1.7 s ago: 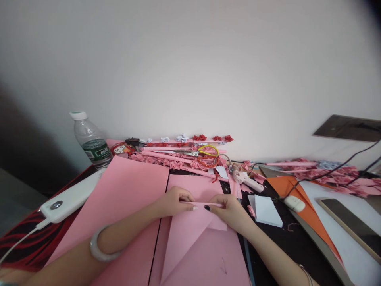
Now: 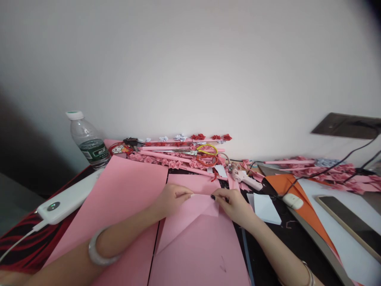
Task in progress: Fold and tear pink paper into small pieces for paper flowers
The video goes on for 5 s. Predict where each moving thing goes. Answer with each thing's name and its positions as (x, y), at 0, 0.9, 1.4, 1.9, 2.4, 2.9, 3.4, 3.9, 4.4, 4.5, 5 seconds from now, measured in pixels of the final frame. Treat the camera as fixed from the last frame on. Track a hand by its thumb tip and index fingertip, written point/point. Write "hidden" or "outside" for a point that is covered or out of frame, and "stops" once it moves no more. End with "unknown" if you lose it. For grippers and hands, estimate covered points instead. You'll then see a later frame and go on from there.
folded pink paper sheet: (188, 214) (190, 217) (198, 206) (206, 200) (201, 193) (199, 189) (199, 181) (200, 182) (202, 196) (202, 198) (195, 212)
left hand: (192, 195)/(196, 198) (193, 196)/(195, 199) (188, 188)/(187, 192) (190, 209)/(193, 174) (188, 189)/(193, 187) (186, 181)/(183, 166) (188, 189)/(188, 175) (184, 185)/(187, 184) (186, 191)/(189, 183) (186, 194)/(190, 182) (192, 194)/(195, 190)
right hand: (218, 197)/(211, 203) (211, 197)/(208, 202) (220, 188)/(219, 192) (225, 182)/(223, 180) (218, 188)/(215, 186) (221, 185)/(220, 177) (217, 193)/(215, 178) (223, 190)/(219, 189) (226, 188)/(227, 191) (228, 186)/(229, 190) (218, 189)/(223, 195)

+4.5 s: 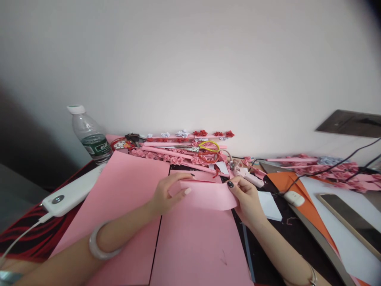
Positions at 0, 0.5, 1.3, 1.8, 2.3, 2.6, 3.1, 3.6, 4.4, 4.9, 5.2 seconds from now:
folded pink paper sheet: (204, 194) (196, 207) (191, 222) (189, 207) (200, 201) (204, 185) (195, 193) (194, 194) (197, 199) (197, 203) (191, 219)
left hand: (188, 190)/(192, 178) (193, 190)/(196, 186) (199, 200)/(203, 203) (191, 189)/(195, 193) (188, 183)/(190, 187) (190, 184)/(189, 168) (194, 193)/(196, 172) (192, 195)/(196, 172) (193, 190)/(195, 189) (190, 182)/(187, 180) (195, 200)/(199, 199)
right hand: (229, 183)/(231, 186) (220, 186)/(224, 191) (209, 201)/(201, 203) (225, 185)/(219, 182) (224, 186)/(225, 194) (227, 180)/(228, 188) (211, 202)/(208, 181) (217, 203)/(208, 182) (215, 192)/(206, 185) (215, 194)/(217, 206) (209, 202)/(203, 209)

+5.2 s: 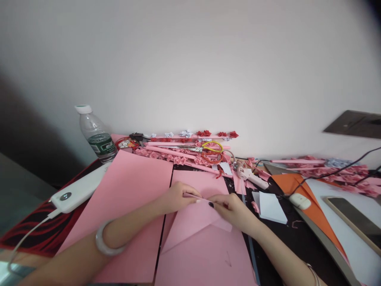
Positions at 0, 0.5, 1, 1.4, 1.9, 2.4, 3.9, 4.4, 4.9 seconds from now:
folded pink paper sheet: (194, 218) (191, 219) (191, 210) (203, 194) (202, 183) (201, 203) (195, 207) (196, 208) (193, 201)
pink rectangular paper strip: hidden hidden hidden hidden hidden hidden (213, 215) (214, 213) (212, 205)
left hand: (199, 200)/(203, 199) (199, 199)/(203, 202) (195, 192)/(199, 194) (189, 180)/(191, 183) (194, 184)/(196, 173) (194, 194)/(201, 180) (195, 195)/(200, 187) (197, 192)/(199, 184) (194, 193)/(198, 183)
right hand: (213, 202)/(206, 209) (215, 202)/(203, 201) (218, 195)/(215, 195) (224, 189)/(232, 200) (226, 183)/(225, 193) (222, 190)/(209, 189) (214, 189)/(215, 191) (217, 187)/(218, 195) (215, 186)/(215, 192)

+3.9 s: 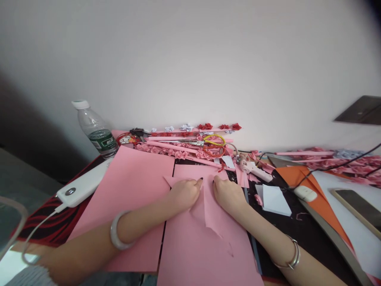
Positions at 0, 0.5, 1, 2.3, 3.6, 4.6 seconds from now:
folded pink paper sheet: (198, 200) (198, 201) (196, 195) (189, 183) (190, 181) (201, 186)
pink rectangular paper strip: (215, 208) (217, 206) (215, 199) (213, 196) (220, 175) (228, 166)
left hand: (198, 188)/(202, 181) (199, 186)/(201, 178) (197, 186)/(200, 177) (190, 193)/(199, 179) (206, 189)/(205, 187) (193, 169)/(190, 174)
right hand: (217, 183)/(218, 185) (220, 181)/(221, 188) (217, 180)/(218, 186) (221, 190)/(222, 196) (233, 180)/(242, 191) (231, 170)/(227, 168)

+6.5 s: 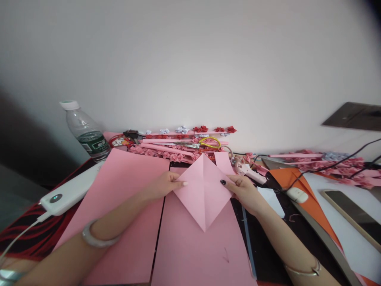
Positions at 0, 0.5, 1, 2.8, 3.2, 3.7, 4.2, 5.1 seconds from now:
folded pink paper sheet: (204, 191) (201, 183) (203, 192) (201, 196) (203, 194) (200, 202) (201, 203) (198, 206)
left hand: (188, 183)/(188, 187) (191, 183)/(197, 180) (193, 186)/(197, 186) unknown
right hand: (223, 181)/(216, 180) (220, 187)/(213, 180) (217, 190)/(210, 186) (214, 190)/(211, 185) (215, 183)/(213, 173) (212, 195)/(209, 187) (219, 193)/(208, 182) (214, 217)/(201, 208)

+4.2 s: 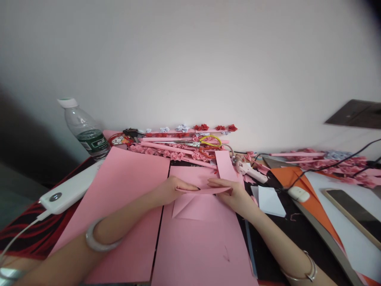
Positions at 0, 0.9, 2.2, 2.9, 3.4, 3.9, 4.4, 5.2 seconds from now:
left hand: (190, 192)/(200, 190) (180, 207)/(193, 208) (177, 205)/(191, 211) (178, 207)/(190, 214) (177, 218)/(196, 215) (182, 223)/(200, 219) (189, 239)/(203, 222) (191, 246)/(204, 221)
right hand: (220, 192)/(208, 181) (215, 216)/(202, 207) (215, 219)/(201, 210) (215, 219)/(201, 210) (221, 217)/(207, 209) stops

